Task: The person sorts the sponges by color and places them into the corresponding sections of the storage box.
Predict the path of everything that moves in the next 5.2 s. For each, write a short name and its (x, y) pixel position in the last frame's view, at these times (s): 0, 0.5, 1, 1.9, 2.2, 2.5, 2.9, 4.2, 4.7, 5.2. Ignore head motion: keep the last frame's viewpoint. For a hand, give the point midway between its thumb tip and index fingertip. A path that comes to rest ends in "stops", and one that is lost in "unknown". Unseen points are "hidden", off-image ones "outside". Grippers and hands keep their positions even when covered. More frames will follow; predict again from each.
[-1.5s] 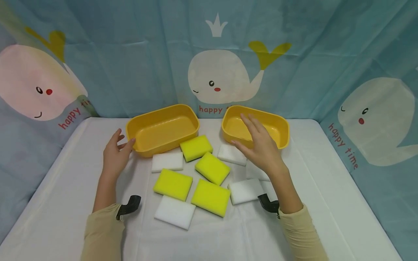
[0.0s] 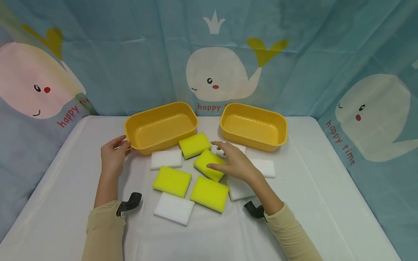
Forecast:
yellow sponge: (211, 166) (211, 166) (211, 165) (215, 160) (214, 159) (213, 156) (211, 151) (192, 127) (184, 122) (178, 116)
right hand: (205, 155) (204, 162) (204, 164) (209, 158) (209, 156) (208, 153) (205, 148) (187, 123) (180, 116) (173, 109)

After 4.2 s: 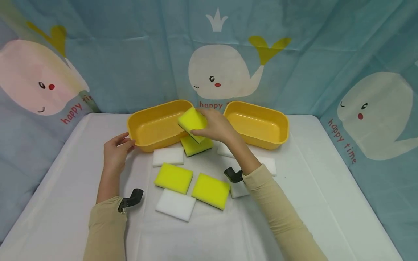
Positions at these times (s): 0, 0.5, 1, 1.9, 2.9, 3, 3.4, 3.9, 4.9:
yellow sponge: (194, 125) (187, 120) (180, 113) (178, 114) (181, 123) stops
right hand: (189, 120) (182, 114) (175, 107) (173, 107) (175, 109) (175, 110) (176, 116) (181, 131) (191, 161)

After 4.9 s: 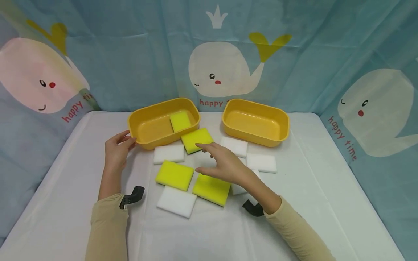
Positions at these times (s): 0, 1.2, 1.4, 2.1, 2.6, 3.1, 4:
yellow sponge: (212, 188) (212, 188) (211, 188) (211, 186) (210, 184) (208, 181) (195, 166)
right hand: (192, 158) (198, 182) (199, 186) (199, 184) (200, 181) (198, 177) (185, 162)

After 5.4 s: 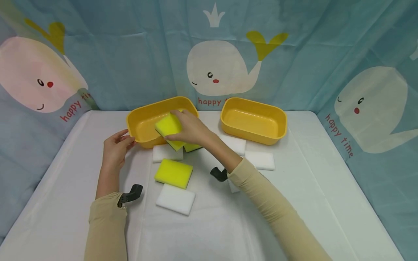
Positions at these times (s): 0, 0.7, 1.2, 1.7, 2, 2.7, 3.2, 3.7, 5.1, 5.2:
yellow sponge: (172, 131) (162, 125) (156, 123) (154, 120) (153, 119) (156, 127) stops
right hand: (163, 125) (154, 118) (147, 115) (146, 113) (145, 113) (145, 111) (149, 114) (156, 117) (179, 128) (181, 128)

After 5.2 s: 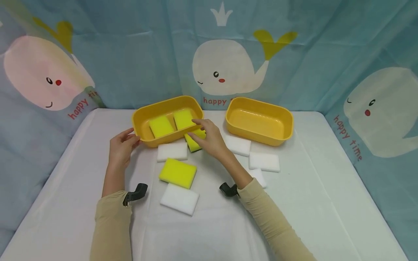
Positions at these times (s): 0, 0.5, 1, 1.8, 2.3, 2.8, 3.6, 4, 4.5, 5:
right hand: (186, 128) (191, 127) (194, 131) (197, 139) (199, 139) (201, 136) (202, 136) (202, 136) (202, 134) (200, 132)

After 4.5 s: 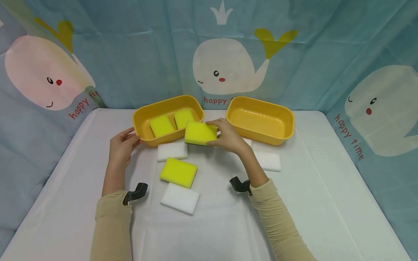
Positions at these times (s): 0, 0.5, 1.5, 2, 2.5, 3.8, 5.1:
yellow sponge: (201, 133) (199, 131) (191, 120) (185, 112) (182, 109) (180, 113) (180, 114)
right hand: (202, 134) (201, 132) (192, 120) (186, 112) (183, 108) (181, 110) (184, 117)

